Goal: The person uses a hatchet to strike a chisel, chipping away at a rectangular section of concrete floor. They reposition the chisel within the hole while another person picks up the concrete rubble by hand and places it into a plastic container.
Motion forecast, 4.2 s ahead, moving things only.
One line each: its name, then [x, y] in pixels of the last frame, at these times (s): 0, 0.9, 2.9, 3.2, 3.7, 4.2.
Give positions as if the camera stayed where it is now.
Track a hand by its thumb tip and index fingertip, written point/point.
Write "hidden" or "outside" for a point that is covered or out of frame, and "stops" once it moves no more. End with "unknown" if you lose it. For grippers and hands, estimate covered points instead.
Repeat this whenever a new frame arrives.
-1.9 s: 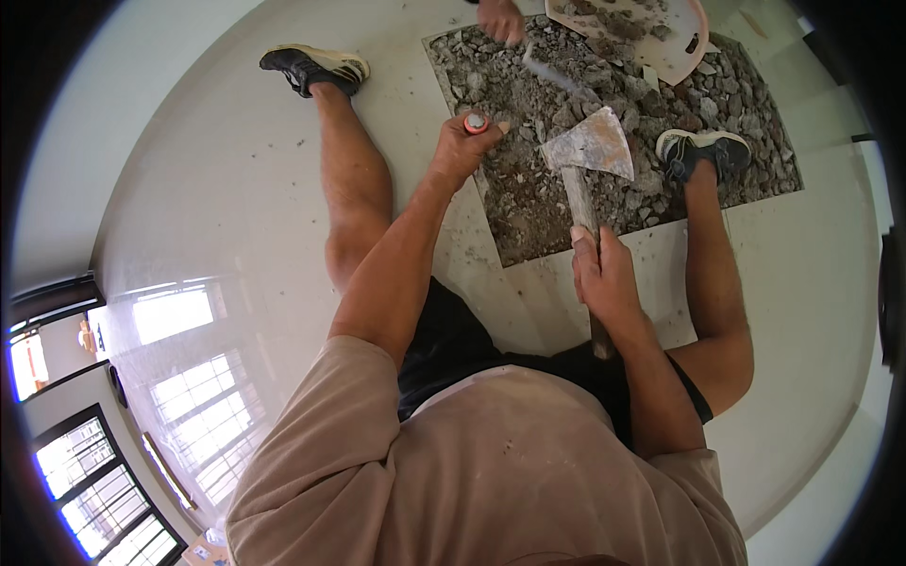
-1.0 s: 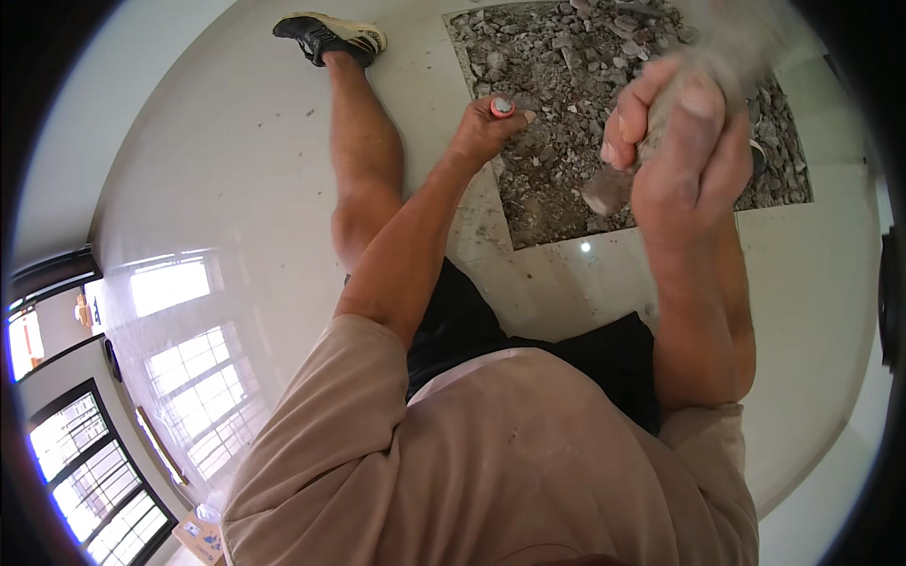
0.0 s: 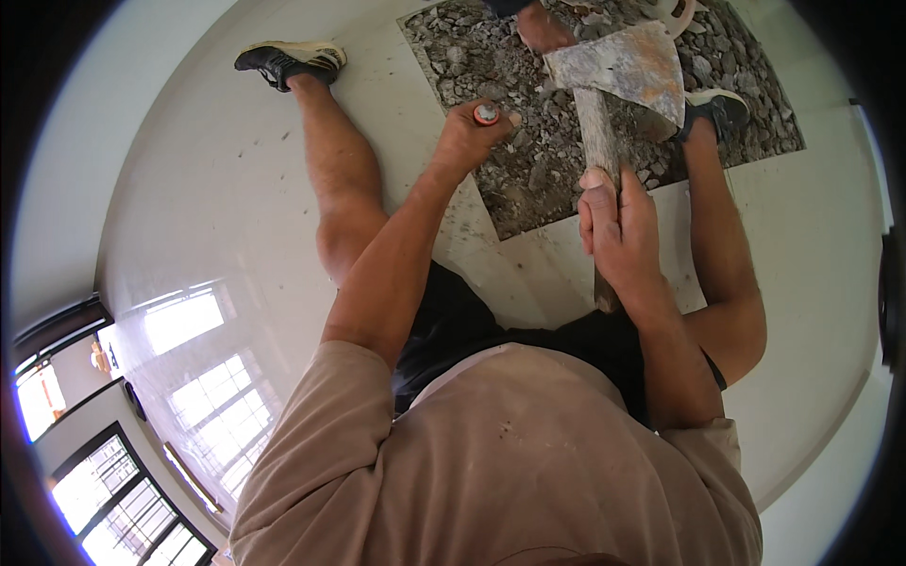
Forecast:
wooden-handled hatchet: [600, 149] [598, 144] [560, 135] [551, 147] [571, 155] [585, 96]
red-handled chisel: [486, 116] [500, 112] [481, 110] [488, 111] [447, 84] [475, 91]
left hand: [518, 119]/[503, 127] [530, 119]/[512, 127] [512, 121]/[497, 122] [515, 118]/[500, 119] [478, 84]/[464, 93] [505, 98]/[489, 102]
right hand: [587, 178]/[592, 194] [583, 166]/[598, 179] [562, 149]/[572, 166] [553, 154]/[568, 166] [564, 178]/[577, 197] [572, 123]/[572, 146]

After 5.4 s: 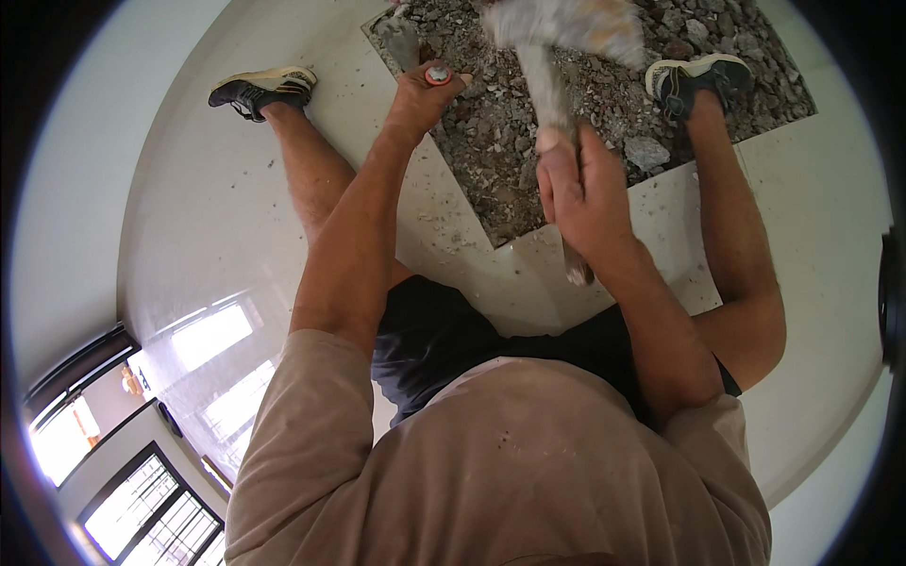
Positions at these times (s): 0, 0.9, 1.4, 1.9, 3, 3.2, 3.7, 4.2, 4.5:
wooden-handled hatchet: [552, 110] [582, 219] [563, 218] [561, 214] [556, 158] [534, 157] [508, 153] [520, 155] [503, 104]
red-handled chisel: [437, 78] [396, 97] [419, 88] [430, 70] [341, 179] [323, 273] [348, 331] stops
left hand: [469, 79]/[457, 85] [405, 63]/[398, 80] [449, 73]/[437, 83] [461, 62]/[447, 77] [272, 164]/[306, 178] [242, 247]/[279, 259] [286, 293]/[315, 310] stops
right hand: [538, 144]/[550, 162] [572, 233]/[579, 246] [554, 236]/[565, 240] [553, 229]/[565, 235] [553, 190]/[558, 185] [533, 165]/[535, 185] [502, 156]/[510, 178] [511, 158]/[513, 177] [483, 136]/[492, 147]

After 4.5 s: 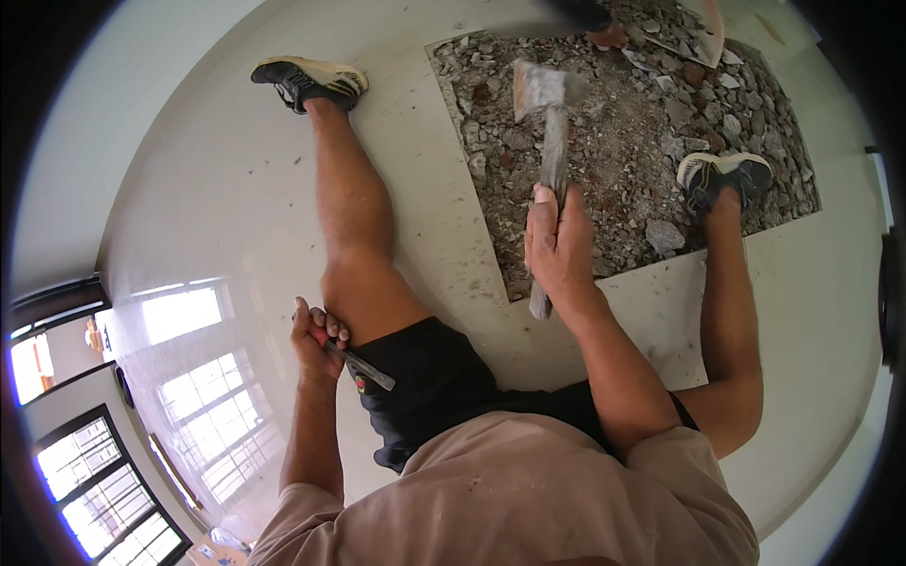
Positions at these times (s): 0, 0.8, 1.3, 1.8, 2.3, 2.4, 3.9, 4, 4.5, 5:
wooden-handled hatchet: [553, 167] [564, 205] [571, 211] [571, 211] [571, 211] [571, 211] [571, 211] [569, 210] [558, 207] [608, 222]
red-handled chisel: [350, 358] [356, 351] [355, 347] [354, 347] [353, 342] [350, 346] [352, 342] [348, 343] [355, 345] [362, 294]
pale grey concrete chunk: hidden hidden hidden hidden hidden hidden [514, 156] [529, 145] [637, 121] [637, 121]
left hand: [295, 296]/[317, 322] [306, 287]/[324, 312] [308, 289]/[326, 313] [308, 290]/[323, 313] [310, 286]/[324, 308] [307, 290]/[322, 310] [313, 286]/[326, 307] [311, 285]/[324, 305] [309, 288]/[311, 303] [293, 231]/[330, 255]
right hand: [534, 196]/[537, 206] [563, 229]/[577, 216] [482, 173]/[497, 164] [477, 173]/[492, 179] [486, 171]/[495, 178] [483, 170]/[493, 179] [521, 161]/[526, 175] [535, 148]/[536, 159] [557, 217]/[581, 198] [599, 241]/[607, 233]

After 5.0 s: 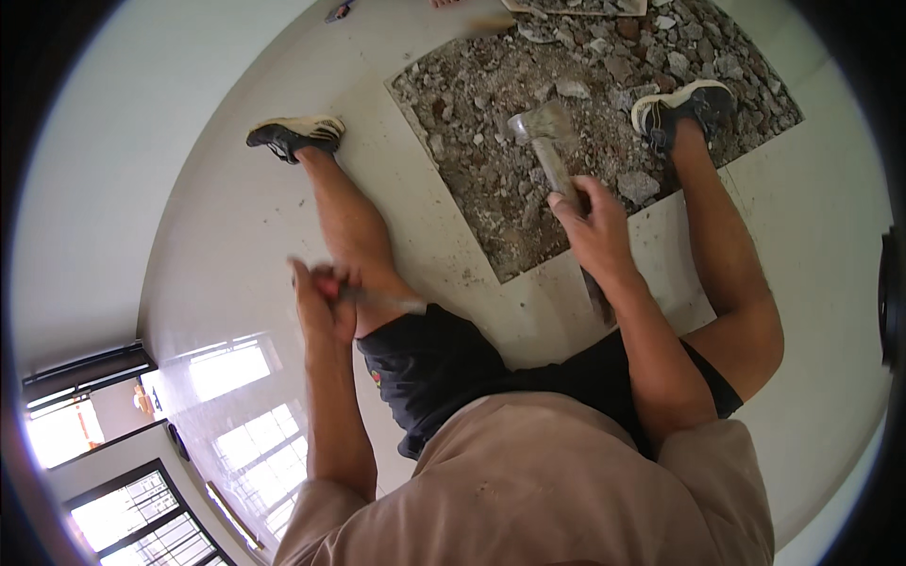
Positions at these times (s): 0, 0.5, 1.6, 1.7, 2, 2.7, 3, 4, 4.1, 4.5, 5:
wooden-handled hatchet: [561, 181] [597, 246] [531, 136] [495, 148] [565, 182] [527, 187] [567, 188] [565, 185] [541, 208] [588, 173] [533, 230]
red-handled chisel: [361, 296] [468, 139] [453, 156] [460, 156] [436, 168] [481, 170] [493, 170] [494, 179] [483, 187] [491, 181] [438, 213]
left hand: [296, 253]/[328, 267] [498, 133]/[481, 149] [485, 157]/[471, 167] [491, 159]/[478, 167] [466, 146]/[454, 158] [506, 172]/[497, 174] [519, 177]/[503, 186] [517, 188]/[504, 192] [512, 187]/[500, 191] [518, 190]/[503, 196] [449, 174]/[442, 180]
right hand: [556, 200]/[566, 193] [584, 256]/[590, 264] [516, 160]/[536, 165] [507, 163]/[525, 167] [551, 198]/[570, 206] [529, 191]/[544, 196] [558, 201]/[574, 216] [556, 196]/[563, 208] [542, 208]/[556, 212] [575, 184]/[585, 205] [535, 227]/[533, 210]

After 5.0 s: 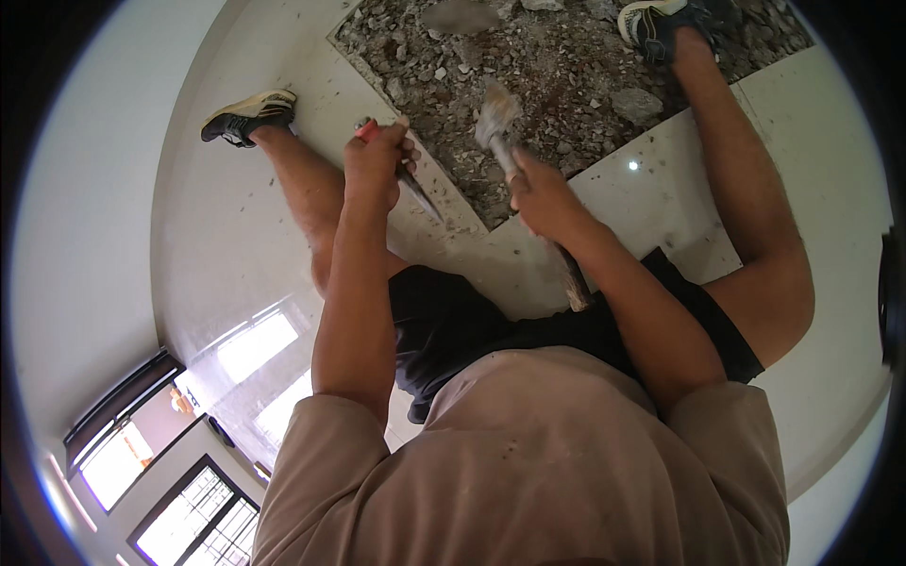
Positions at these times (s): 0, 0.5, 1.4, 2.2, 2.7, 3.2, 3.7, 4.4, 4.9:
wooden-handled hatchet: [512, 170] [486, 167] [486, 174] [531, 193] [592, 150] [596, 164] [571, 175] [535, 198] [598, 193]
red-handled chisel: [401, 171] [415, 226] [429, 223] [416, 198] [488, 155] [472, 137] [480, 169] [474, 176] [490, 189]
left hand: [404, 126]/[398, 134] [423, 185]/[424, 181] [431, 187]/[430, 182] [435, 158]/[431, 162] [521, 158]/[504, 168] [506, 136]/[502, 124] [517, 163]/[506, 172] [506, 175]/[502, 177] [527, 193]/[509, 203]
right hand: [513, 167]/[509, 146] [485, 182]/[483, 155] [485, 184]/[485, 157] [523, 205]/[525, 192] [588, 168]/[586, 186] [586, 191]/[602, 184] [563, 202]/[583, 196] [537, 223]/[560, 216] [556, 220]/[571, 226]

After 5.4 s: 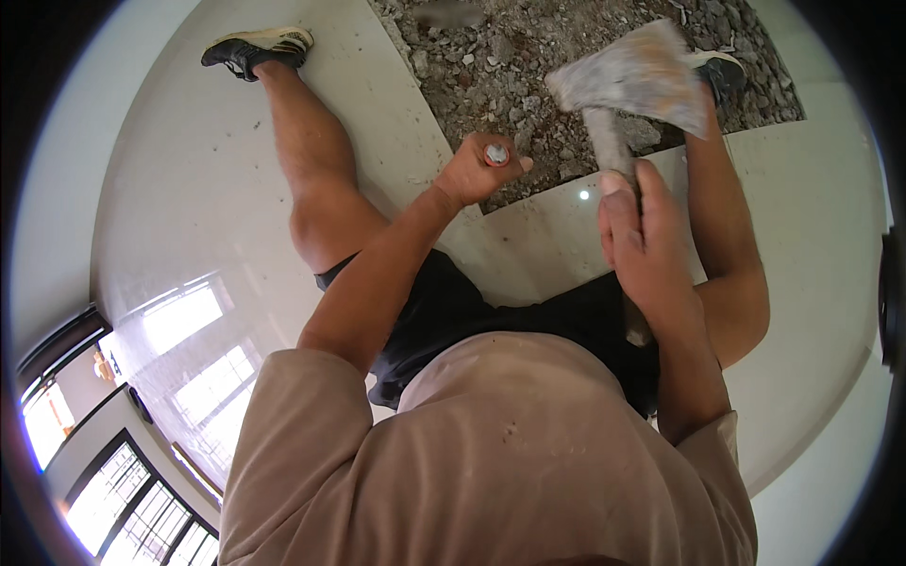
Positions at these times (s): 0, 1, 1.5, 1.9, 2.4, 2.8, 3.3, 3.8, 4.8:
wooden-handled hatchet: [616, 163] [572, 206] [823, 313] [734, 381] hidden hidden hidden hidden hidden
red-handled chisel: [495, 156] [509, 170] [238, 147] [226, 314] [280, 347] [309, 363] [317, 369] [318, 379] hidden
left hand: [526, 161]/[502, 171] [540, 177]/[524, 184] [185, 119]/[194, 140] [181, 281]/[193, 308] [291, 289]/[281, 288] [302, 326]/[294, 322] [313, 328]/[294, 332] [311, 329]/[297, 335] [287, 281]/[272, 285]
right hand: [597, 189]/[613, 201] [569, 218]/[587, 221] [813, 299]/[809, 285] [742, 357]/[738, 363] [661, 314]/[663, 318] [646, 316]/[652, 323] [641, 313]/[650, 322] [635, 317]/[645, 327] [634, 317]/[642, 323]

